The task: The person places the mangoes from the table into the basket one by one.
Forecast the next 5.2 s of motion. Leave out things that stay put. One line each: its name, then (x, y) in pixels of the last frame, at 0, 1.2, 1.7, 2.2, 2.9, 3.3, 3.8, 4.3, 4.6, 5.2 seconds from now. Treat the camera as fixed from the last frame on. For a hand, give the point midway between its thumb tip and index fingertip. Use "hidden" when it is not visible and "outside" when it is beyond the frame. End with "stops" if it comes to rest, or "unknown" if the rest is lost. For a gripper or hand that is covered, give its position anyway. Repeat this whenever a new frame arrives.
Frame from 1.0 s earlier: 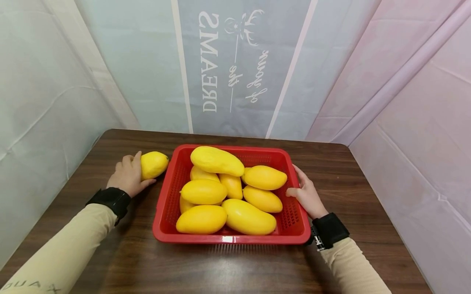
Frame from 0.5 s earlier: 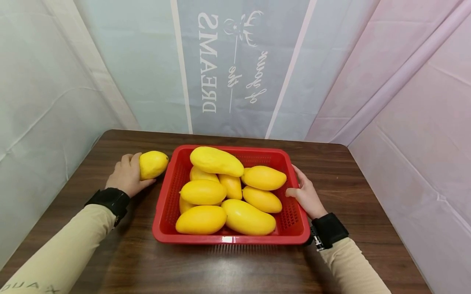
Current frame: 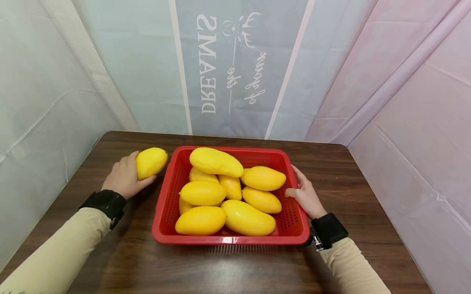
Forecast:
large yellow mango: (149, 163) (152, 157) (159, 155) (167, 153) (185, 152) (193, 154) (209, 163) (221, 170) (230, 174) (244, 187)
left hand: (146, 165) (148, 157) (155, 155) (162, 154) (180, 155) (189, 158) (204, 166) (214, 172) (223, 175) (238, 186)

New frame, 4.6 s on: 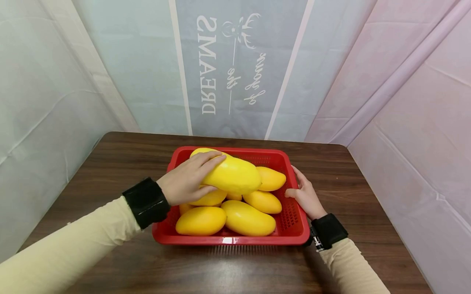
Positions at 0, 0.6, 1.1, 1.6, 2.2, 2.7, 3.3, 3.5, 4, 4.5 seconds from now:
large yellow mango: (230, 175) (244, 187) (251, 196) (252, 197) (259, 202) (266, 208) stops
left hand: (223, 175) (238, 187) (246, 194) (247, 196) (246, 196) (237, 191) (183, 157) (159, 158) (148, 173) unknown

